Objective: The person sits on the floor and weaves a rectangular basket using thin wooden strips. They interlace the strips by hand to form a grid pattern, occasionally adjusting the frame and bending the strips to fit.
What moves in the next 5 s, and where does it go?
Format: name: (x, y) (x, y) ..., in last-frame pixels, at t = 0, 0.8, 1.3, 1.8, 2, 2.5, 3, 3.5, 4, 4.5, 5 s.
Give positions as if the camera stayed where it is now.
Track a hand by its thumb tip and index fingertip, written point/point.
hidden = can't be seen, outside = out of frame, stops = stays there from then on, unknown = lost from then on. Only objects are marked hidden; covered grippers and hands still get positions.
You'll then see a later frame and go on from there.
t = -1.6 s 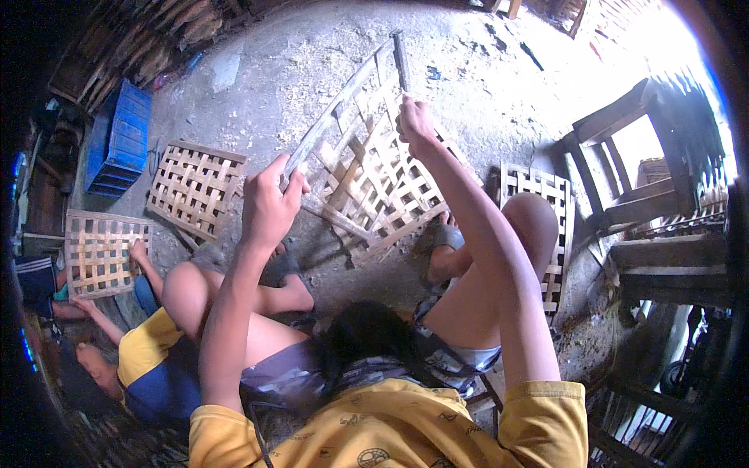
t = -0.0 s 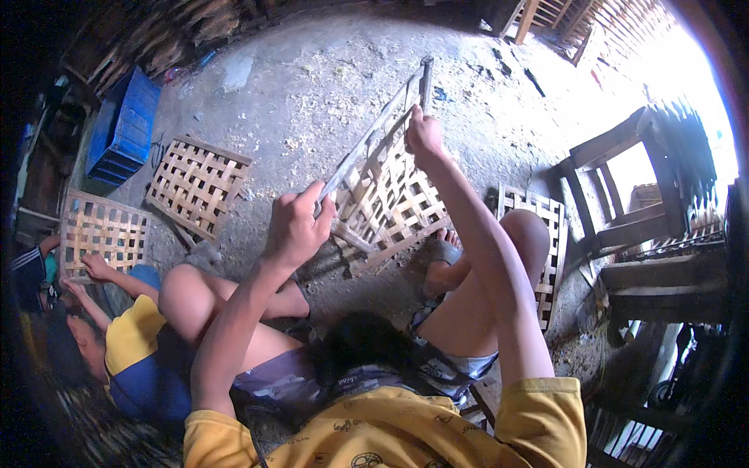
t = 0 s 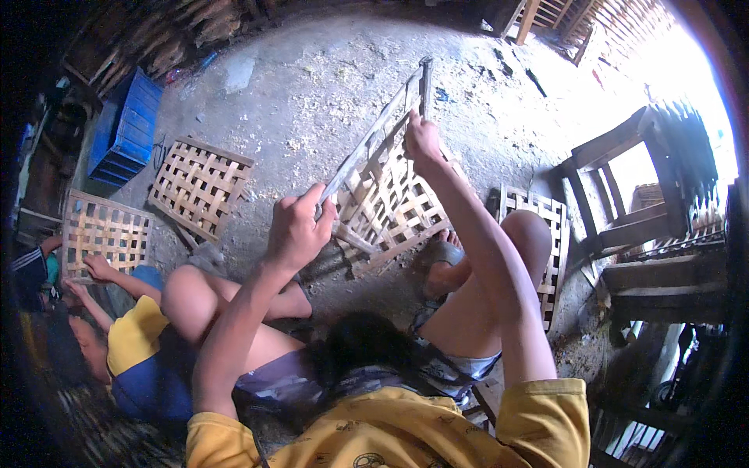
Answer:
woven bamboo lattice panel: (377, 164) (375, 159) (377, 157) (384, 153) (363, 156) (378, 165) (335, 169) (366, 163) (382, 216) (380, 217) (387, 220)
short thin bamboo strip: hidden hidden hidden (440, 145) (421, 148) (436, 123) (393, 205) (397, 188) (397, 201) (401, 153) (390, 146)
left hand: (335, 198)/(332, 201) (336, 187)/(331, 193) (336, 186)/(331, 191) (325, 180)/(322, 186) (318, 189)/(314, 187) (361, 208)/(350, 180) (287, 130)/(287, 127) (358, 125)/(350, 109) (389, 186)/(369, 167) (383, 186)/(369, 173) (387, 189)/(371, 175)
right hand: (414, 105)/(408, 130) (414, 100)/(406, 125) (412, 94)/(405, 119) (419, 94)/(421, 114) (409, 102)/(413, 107) (435, 130)/(434, 129) (383, 220)/(394, 203) (388, 194)/(401, 191) (390, 212)/(400, 202) (409, 157)/(410, 154) (405, 147)/(393, 140)

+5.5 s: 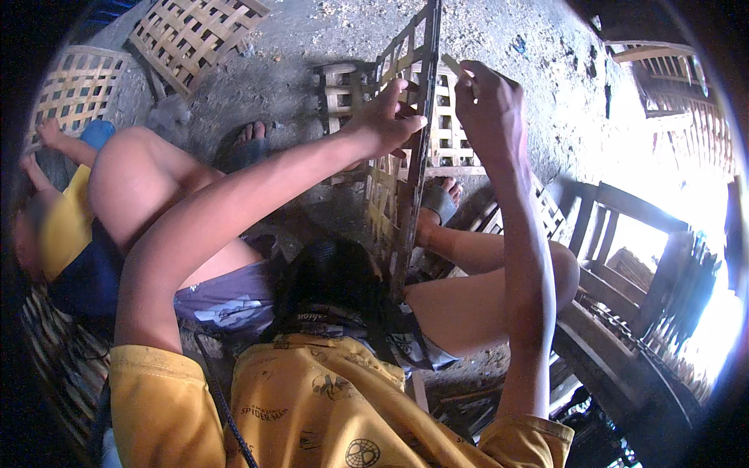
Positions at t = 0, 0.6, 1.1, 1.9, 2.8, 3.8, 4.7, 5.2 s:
woven bamboo lattice panel: (401, 152) (402, 155) (398, 162) (397, 164) (394, 161) (389, 164) stops
short thin bamboo strip: (455, 67) (448, 72) (444, 102) (435, 156) (418, 192) (430, 213) (415, 210) (425, 222)
left hand: (422, 118)/(402, 87) (426, 120)/(408, 86) (419, 132)/(409, 99) (422, 133)/(406, 91) (405, 126)/(392, 88) (405, 131)/(389, 93) (398, 131)/(388, 99) (401, 127)/(394, 95)
right hand: (463, 76)/(461, 65) (451, 76)/(449, 71) (451, 110)/(450, 103) (435, 194)/(435, 178) (425, 199)/(424, 195) (461, 230)/(454, 223) (424, 222)/(421, 203) (446, 149)/(455, 131)

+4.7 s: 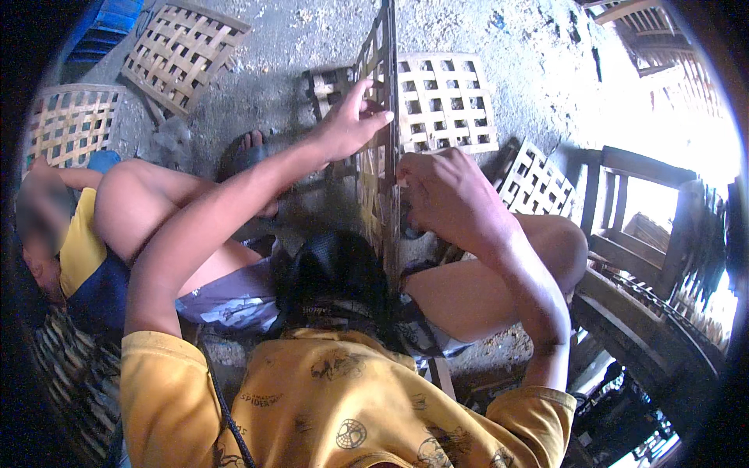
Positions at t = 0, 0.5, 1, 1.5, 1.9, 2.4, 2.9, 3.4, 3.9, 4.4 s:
woven bamboo lattice panel: (379, 146) (379, 150) (378, 161) (371, 172) (380, 148) (376, 148) (377, 151) (372, 149) (378, 149) (376, 154)
short thin bamboo strip: (401, 181) (405, 185) (404, 187) (403, 189) (403, 191) (401, 175) (405, 112) (399, 146) (397, 141) (395, 173)
right hand: (415, 194)/(408, 176) (406, 105)/(421, 93) (347, 114)/(378, 94) (342, 133)/(376, 98) (417, 199)/(433, 192) (411, 185)/(419, 174) (404, 128)/(403, 124) (426, 181)/(422, 154) (418, 176)/(402, 134) (407, 202)/(398, 171)

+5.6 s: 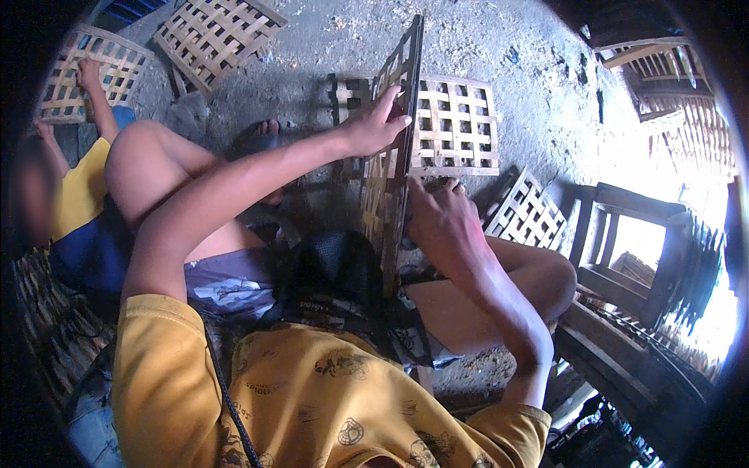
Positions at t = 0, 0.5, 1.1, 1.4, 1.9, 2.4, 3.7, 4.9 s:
woven bamboo lattice panel: (389, 159) (386, 158) (390, 158) (386, 156) (387, 156) (383, 159) (390, 167) (407, 172)
short thin bamboo strip: (413, 183) (415, 171) (414, 175) (408, 226) (412, 184) (406, 220) (407, 262) (477, 168)
left hand: (408, 119)/(395, 87) (408, 118)/(396, 86) (403, 119)/(392, 88) (405, 118)/(392, 86) (405, 117)/(391, 87) (401, 116)/(386, 84) (409, 113)/(393, 83) (437, 131)/(415, 96)
right hand: (421, 215)/(413, 178) (442, 204)/(432, 164) (420, 215)/(414, 177) (432, 236)/(422, 219) (424, 216)/(418, 180) (421, 245)/(414, 206) (430, 285)/(424, 271) (474, 196)/(471, 186)

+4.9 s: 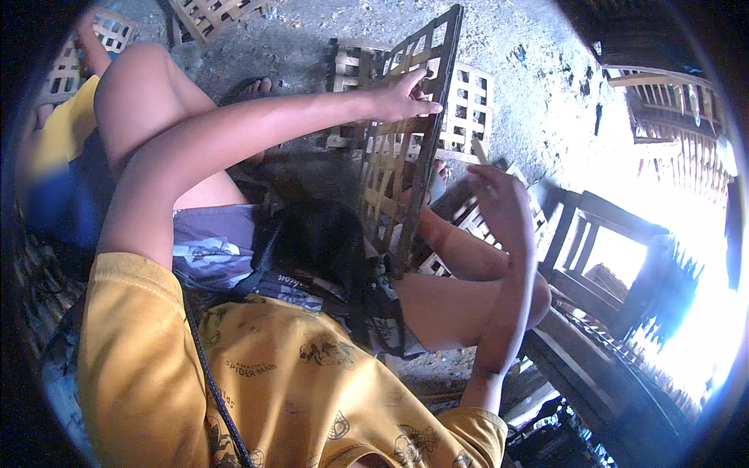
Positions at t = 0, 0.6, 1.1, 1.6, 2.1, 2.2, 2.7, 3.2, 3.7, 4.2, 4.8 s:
woven bamboo lattice panel: (405, 146) (408, 131) (607, 153) (590, 269) (499, 253) (508, 247) stops
woven bamboo lattice panel: (412, 105) (412, 105) (412, 105) (412, 105) (412, 105) (412, 105) (412, 105) (412, 105) (419, 102) (447, 121) (430, 89)
short thin bamboo strip: (480, 153) (434, 151) (629, 189) hidden hidden hidden hidden hidden hidden hidden hidden
left hand: (443, 111)/(425, 73) (440, 65)/(420, 44) (395, 42)/(391, 33) (391, 55)/(390, 27) (389, 50)/(387, 28) (397, 55)/(396, 32) (387, 56)/(385, 26) (392, 49)/(385, 17) (391, 29)/outside (373, 8)/outside (358, 44)/outside
right hand: (473, 181)/(470, 170) (422, 168)/(433, 171) (607, 189)/(608, 188) (575, 295)/(575, 299) (500, 274)/(506, 279) (489, 262)/(499, 266) (422, 154)/(432, 142) (434, 144)/(438, 132) (484, 120)/(486, 110) (508, 101)/(508, 92) (486, 84)/(489, 75)

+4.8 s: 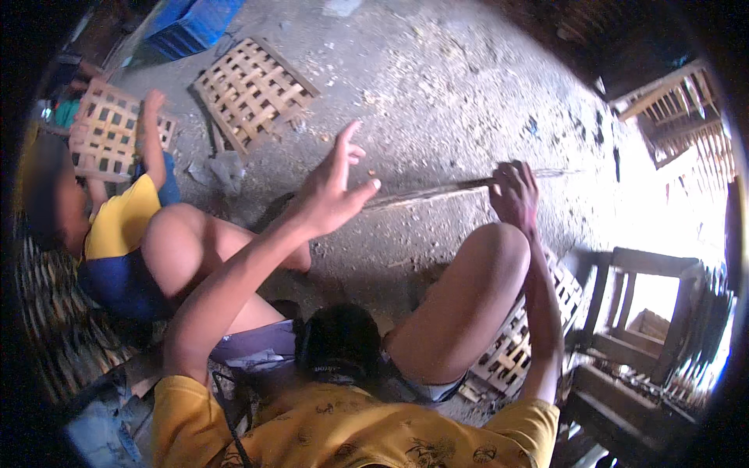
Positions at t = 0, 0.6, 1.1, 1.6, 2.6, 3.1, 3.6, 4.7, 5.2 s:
woven bamboo lattice panel: (451, 190) (487, 185) (454, 219) (451, 224) (433, 223) (431, 222) (435, 223) (448, 223) (458, 228)
short thin bamboo strip: hidden (516, 141) (515, 202) (495, 203) hidden hidden hidden hidden hidden
left hand: (370, 181)/(356, 124) (403, 238)/(409, 205) (388, 211)/(387, 194) (374, 219)/(382, 207) (375, 226)/(376, 214) (376, 227)/(375, 217) (385, 227)/(380, 216) (400, 228)/(374, 216) (403, 230)/(379, 219)
right hand: (495, 183)/(496, 174) (531, 176)/(530, 171) (500, 217)/(502, 215) (496, 234)/(496, 231) (449, 233)/(463, 238) (441, 232)/(455, 237) (446, 224)/(466, 225) (481, 232)/(498, 240) (505, 237)/(518, 243)

